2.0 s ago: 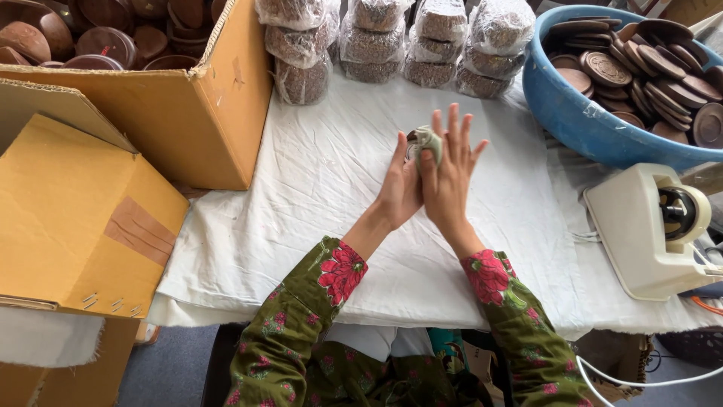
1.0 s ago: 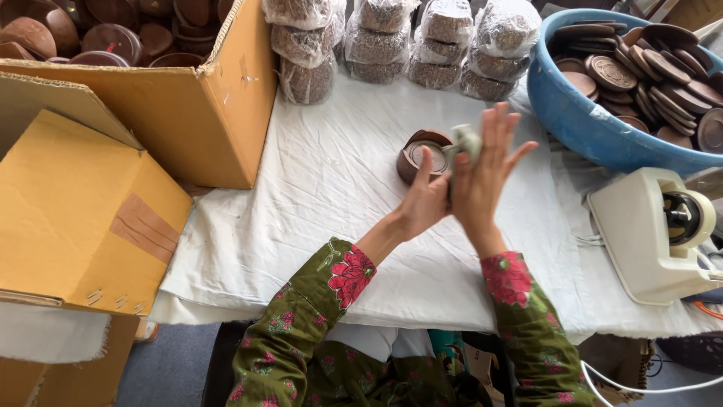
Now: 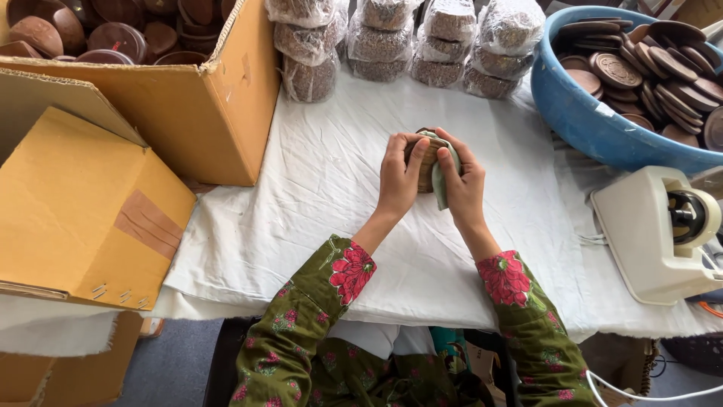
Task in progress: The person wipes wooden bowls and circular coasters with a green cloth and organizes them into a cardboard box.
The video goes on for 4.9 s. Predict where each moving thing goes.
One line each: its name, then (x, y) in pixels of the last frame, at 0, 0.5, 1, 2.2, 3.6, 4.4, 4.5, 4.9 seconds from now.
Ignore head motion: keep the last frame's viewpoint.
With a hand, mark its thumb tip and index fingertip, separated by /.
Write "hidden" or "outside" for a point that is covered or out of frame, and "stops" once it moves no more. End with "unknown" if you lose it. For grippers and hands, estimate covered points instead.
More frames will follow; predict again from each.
green cloth: (442, 164) (395, 163) (433, 140) (475, 135) (512, 141) stops
round wooden coaster: (426, 164) hidden hidden (450, 153) (428, 158) stops
left hand: (428, 142)/(426, 141) (381, 131)/(404, 116) (419, 151)/(443, 138) (454, 188)/(444, 124) (438, 180)/(411, 137) (437, 186)/(420, 170) (437, 185)/(420, 167) (434, 163)/(417, 143)
right hand: (443, 148)/(439, 131) (406, 179)/(405, 145) (432, 176)/(441, 128) (475, 142)/(467, 138) (539, 138)/(515, 139) stops

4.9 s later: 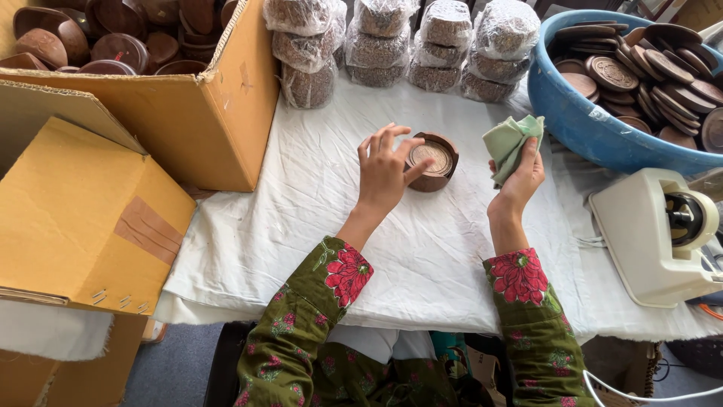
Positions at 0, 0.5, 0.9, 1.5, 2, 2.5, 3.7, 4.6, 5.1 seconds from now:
green cloth: (512, 141) (437, 160) (418, 158) (428, 161) (431, 163) (421, 174) (443, 122) (468, 123) (440, 158)
round wooden coaster: (429, 158) hidden hidden hidden hidden hidden (412, 147) stops
round wooden coaster: hidden hidden hidden hidden (588, 38) (399, 138) (435, 163) (466, 169) (423, 144)
left hand: (436, 164)/(419, 145) (419, 147)/(417, 151) (395, 134)/(395, 136) (404, 134)/(405, 136) (408, 140)/(407, 140) (390, 132)/(396, 130) (407, 138)/(447, 137) (460, 184)/(474, 148) (428, 147)/(416, 104)
right hand: (536, 139)/(514, 138) (463, 147)/(448, 146) (533, 85)/(553, 64) (660, 107)/(674, 96) (585, 59)/(597, 63) (417, 151)/(425, 132) (441, 137)/(451, 102) (484, 133)/(465, 105) (459, 134)/(426, 127)

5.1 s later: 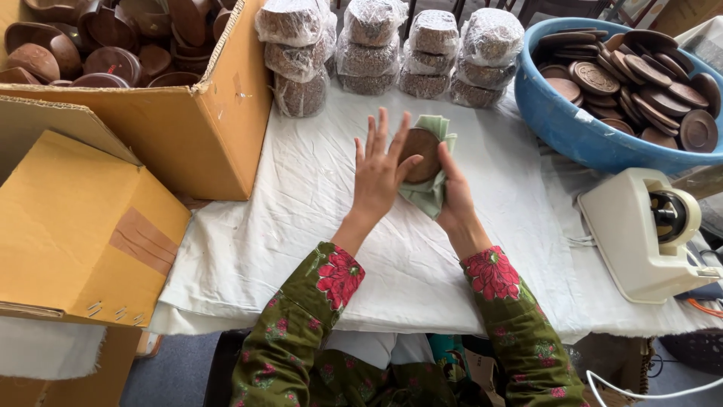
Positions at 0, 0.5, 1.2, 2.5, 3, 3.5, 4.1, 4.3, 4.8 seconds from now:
green cloth: (435, 170) (433, 150) (443, 133) (384, 155) (421, 148) (466, 133) (450, 140) (446, 142) (442, 144)
round wooden coaster: (418, 156) (409, 162) (440, 171) (416, 142) (409, 159) (454, 166) (431, 164) (428, 164) (424, 165)
left hand: (423, 159)/(410, 117) (409, 155)/(427, 143) (440, 181)/(440, 143) (353, 137)/(408, 129) (390, 150)/(430, 135) (438, 180)/(452, 146) (433, 173)/(429, 133) (433, 191)/(436, 142) (435, 199)/(420, 137)
right hand: (453, 145)/(421, 139) (430, 156)/(434, 134) (457, 148)/(435, 133) (397, 172)/(400, 133) (431, 161)/(446, 123) (472, 144)/(460, 126) (452, 142)/(446, 132) (448, 144)/(443, 133) (441, 145)/(438, 135)

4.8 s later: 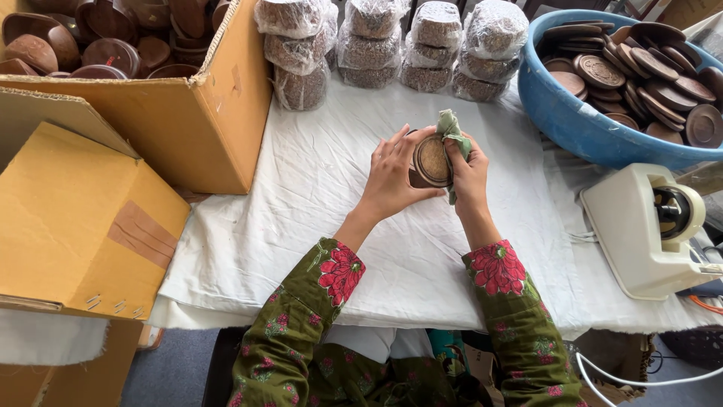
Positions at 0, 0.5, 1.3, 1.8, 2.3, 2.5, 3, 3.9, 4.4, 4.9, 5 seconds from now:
green cloth: (452, 138) (469, 141) (472, 139) (467, 136) (505, 144) (506, 149) (516, 176) stops
round wooden coaster: (433, 159) (409, 149) (416, 152) (419, 151) (419, 152) (416, 151) (417, 151) (423, 150) (419, 156) stops
dark wooden coaster holder: (420, 175) (420, 175) (420, 175) (420, 175) (420, 175) (407, 161) (410, 161) (420, 159) (418, 164) stops
left hand: (444, 194)/(429, 130) (428, 173)/(394, 122) (403, 145)/(395, 148) (413, 155)/(403, 154) (416, 162)/(390, 131) (422, 173)/(386, 129) (416, 166)/(387, 131) (403, 153)/(386, 133) (397, 149)/(393, 141) (383, 137)/(383, 132) (389, 146)/(386, 139)
right hand: (450, 139)/(447, 129) (471, 133)/(470, 124) (481, 130)/(479, 122) (480, 129)/(478, 121) (507, 143)/(527, 136) (495, 144)/(531, 124) (437, 175)/(441, 135) (434, 172)/(454, 131) (429, 186)/(444, 136) (488, 156)/(508, 142) (458, 167)/(479, 132)

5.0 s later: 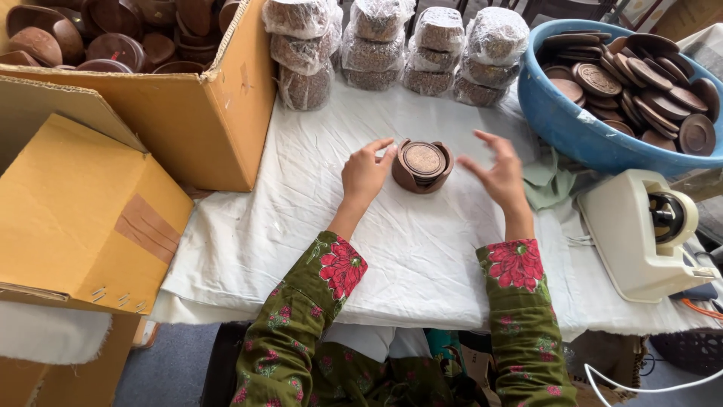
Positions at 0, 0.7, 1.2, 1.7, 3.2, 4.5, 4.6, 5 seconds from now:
clear plastic wrap: hidden hidden hidden hidden hidden (635, 346) (630, 348) (558, 372)
left hand: (393, 146)/(389, 140) (395, 150)/(393, 152) (401, 154)/(392, 151) (392, 140)/(391, 134) (398, 144)/(400, 139) (400, 146)/(402, 141) stops
right hand: (460, 168)/(481, 134) (433, 196)/(446, 139) (433, 189)/(441, 143) (501, 232)/(491, 238) (557, 339)/(560, 330) (615, 337)/(621, 345) (632, 345)/(629, 344) (566, 402)/(574, 389)

